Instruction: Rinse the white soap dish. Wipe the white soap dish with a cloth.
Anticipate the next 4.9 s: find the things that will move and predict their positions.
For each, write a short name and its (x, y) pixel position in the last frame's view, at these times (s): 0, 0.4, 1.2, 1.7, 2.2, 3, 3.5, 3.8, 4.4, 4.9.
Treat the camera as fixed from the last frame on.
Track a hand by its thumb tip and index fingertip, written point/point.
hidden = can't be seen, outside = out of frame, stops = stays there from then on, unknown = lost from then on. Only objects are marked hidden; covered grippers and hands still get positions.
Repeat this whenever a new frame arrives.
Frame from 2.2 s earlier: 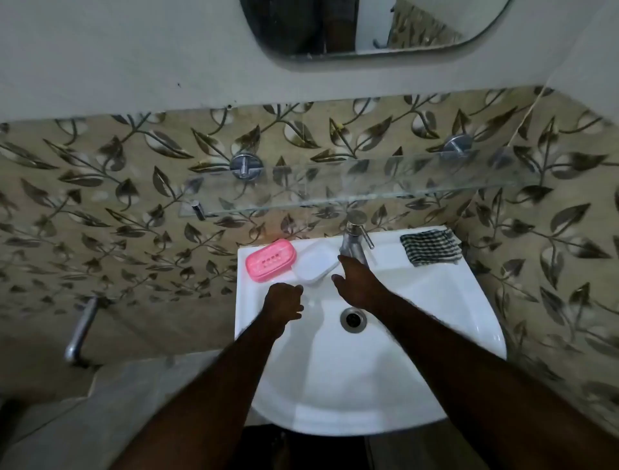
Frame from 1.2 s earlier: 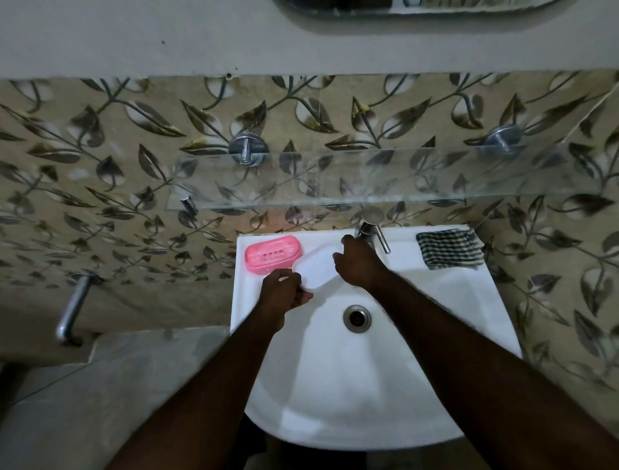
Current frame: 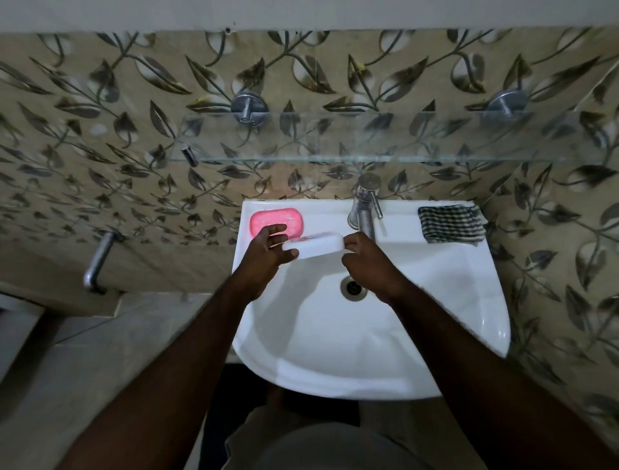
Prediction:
white soap dish: (314, 246) (331, 238) (341, 237) (337, 232) (356, 220) (347, 248) (339, 241) (341, 238) (322, 255) (295, 232)
checkered cloth: (452, 224) (452, 224) (452, 224) (452, 224) (452, 224) (452, 224) (451, 217) (445, 215) (369, 264) (295, 274)
left hand: (299, 255)/(288, 229) (317, 250)/(300, 218) (320, 238)/(305, 223) (318, 232)/(300, 219) (268, 227)/(277, 239) (346, 230)/(356, 245) (340, 226)/(352, 235) (339, 226)/(354, 234) (305, 239)/(335, 235) (281, 216)/(318, 236)
right hand: (348, 261)/(340, 247) (353, 248)/(359, 221) (360, 223)/(370, 223) (358, 215)/(365, 216) (364, 220)/(386, 201) (389, 205)/(395, 212) (430, 222)/(436, 220) (461, 204)/(451, 210) (362, 254)/(353, 247) (284, 259)/(271, 252)

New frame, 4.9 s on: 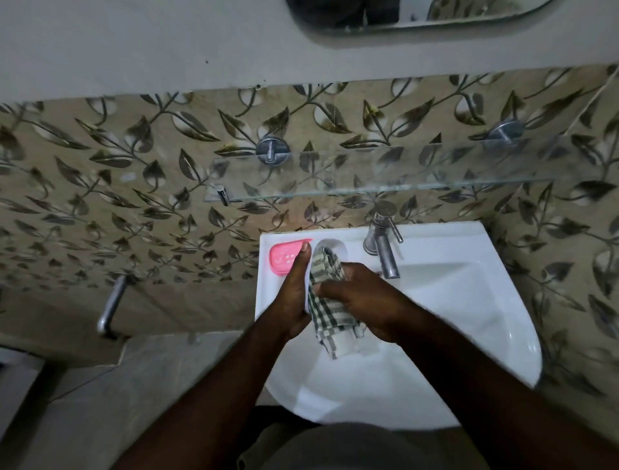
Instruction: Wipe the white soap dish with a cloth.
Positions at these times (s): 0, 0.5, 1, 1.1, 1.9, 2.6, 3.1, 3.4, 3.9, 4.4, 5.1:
checkered cloth: (332, 302) (322, 299) (322, 311) (322, 305) (329, 321) (336, 304) (329, 301) (325, 307) (333, 299) (345, 280) (346, 276)
left hand: (311, 246)/(346, 264) (317, 237)/(346, 254) (316, 231)/(339, 244) (319, 237)/(339, 253) (318, 242)/(336, 257) (325, 243)/(343, 256) (328, 262)/(343, 258) (325, 262)/(342, 255) (322, 263)/(339, 263) (323, 255)/(341, 253) (328, 237)/(342, 243)
right hand: (320, 288)/(307, 282) (314, 277)/(307, 275) (311, 300)/(312, 299) (327, 312)/(323, 302) (344, 325)/(322, 312) (342, 307)/(337, 305) (347, 300)/(321, 288) (342, 311)/(320, 290) (351, 304)/(328, 284) (362, 280)/(339, 267) (356, 283)/(352, 281)

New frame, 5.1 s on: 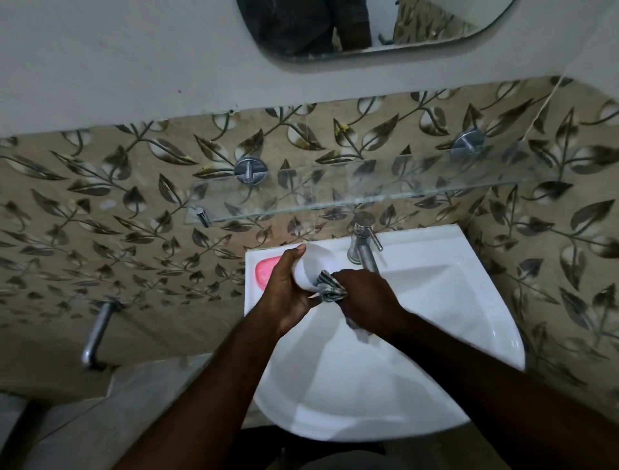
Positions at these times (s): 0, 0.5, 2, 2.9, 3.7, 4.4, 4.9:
white soap dish: (313, 266) (313, 265) (310, 256) (312, 282) (306, 276) (313, 274) (321, 260)
checkered cloth: (329, 288) (324, 299) (322, 298) (326, 295) (310, 293) (322, 275) (324, 260)
left hand: (309, 250)/(323, 255) (301, 245)/(312, 246) (303, 241)/(322, 251) (295, 255)/(335, 273) (289, 257)/(321, 263) (306, 249)/(326, 250) (306, 234)/(333, 240)
right hand: (340, 293)/(336, 292) (338, 308)/(325, 301) (321, 304)/(319, 298) (335, 296)/(321, 287) (318, 310)/(310, 297) (310, 277)/(316, 287) (324, 263)/(324, 251)

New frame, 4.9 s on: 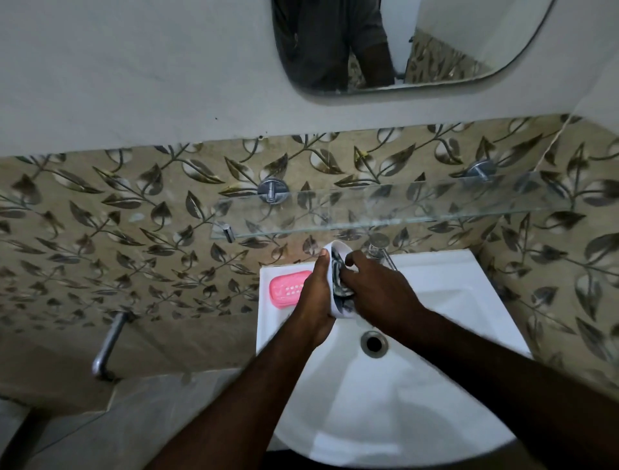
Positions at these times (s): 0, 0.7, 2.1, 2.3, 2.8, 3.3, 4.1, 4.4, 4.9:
white soap dish: (338, 278) (327, 279) (323, 273) (318, 273) (325, 281) (316, 271) (332, 290) (321, 283) (322, 289)
checkered cloth: (341, 279) (328, 292) (332, 269) (328, 344) (327, 290) (360, 287) (335, 281) (321, 310) (335, 342)
left hand: (325, 253)/(350, 260) (313, 255)/(337, 265) (317, 248)/(328, 245) (311, 245)/(318, 248) (319, 257)/(336, 263) (292, 249)/(321, 249) (323, 259)/(357, 278) (306, 262)/(343, 281) (310, 264)/(327, 272)
right hand: (342, 282)/(341, 270) (334, 312)/(332, 304) (335, 282)/(327, 253) (318, 320)/(319, 325) (331, 302)/(330, 280) (352, 264)/(336, 264) (334, 292)/(325, 276) (322, 314)/(318, 300) (313, 319)/(331, 324)

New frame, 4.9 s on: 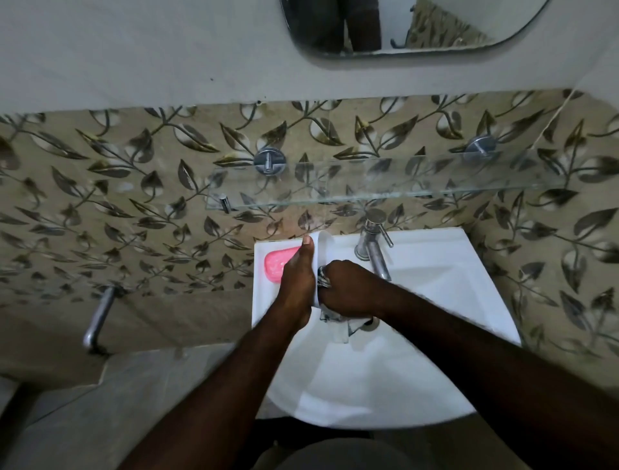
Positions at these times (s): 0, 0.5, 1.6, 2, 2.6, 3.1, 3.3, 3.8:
white soap dish: (320, 262) (326, 277) (333, 263) (333, 254) (330, 206) (334, 219) (331, 229) (342, 237)
checkered cloth: (334, 312) (329, 249) (342, 239) (346, 272) (336, 253) (342, 281) (370, 244) (384, 266)
left hand: (309, 237)/(324, 246) (315, 233)/(338, 243) (327, 219)/(345, 233) (332, 227)/(338, 226) (309, 183)/(333, 186) (331, 200)/(336, 189) (346, 204)/(316, 190) (323, 202)/(332, 217)
right hand: (312, 290)/(329, 295) (324, 234)/(323, 234) (348, 238)/(347, 228) (338, 250)/(348, 256) (320, 229)/(309, 234) (327, 259)/(329, 266) (364, 221)/(354, 222) (364, 246)/(357, 232)

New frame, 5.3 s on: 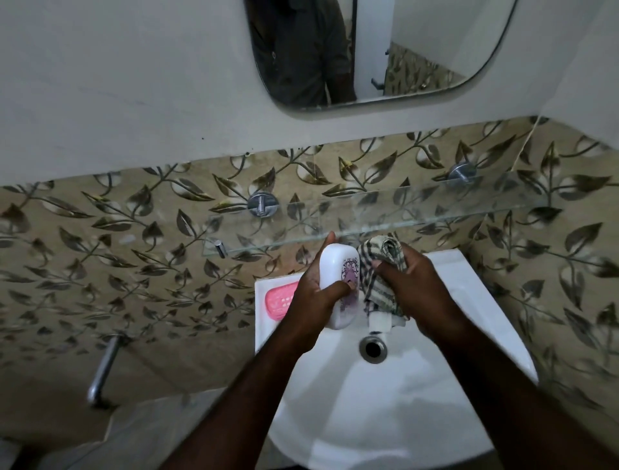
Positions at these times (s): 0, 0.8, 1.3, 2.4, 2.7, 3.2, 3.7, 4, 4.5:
white soap dish: (339, 283) (341, 271) (335, 278) (335, 265) (326, 257) (320, 285) (323, 266) (323, 273) (320, 268)
checkered cloth: (381, 281) (348, 248) (332, 261) (351, 246) (362, 278) (338, 266) (337, 257) (330, 259) (328, 241)
left hand: (350, 287)/(338, 233) (359, 282)/(354, 256) (350, 272)/(348, 255) (348, 277)/(348, 255) (339, 262)/(326, 229) (326, 300)/(329, 281) (325, 283)/(317, 288) (333, 281)/(330, 291) (331, 280)/(320, 292)
right hand: (374, 261)/(371, 251) (361, 260)/(338, 233) (349, 265)/(327, 243) (354, 253)/(327, 239) (341, 255)/(334, 242) (326, 283)/(318, 255) (353, 269)/(330, 235) (340, 265)/(324, 237) (341, 257)/(324, 225)

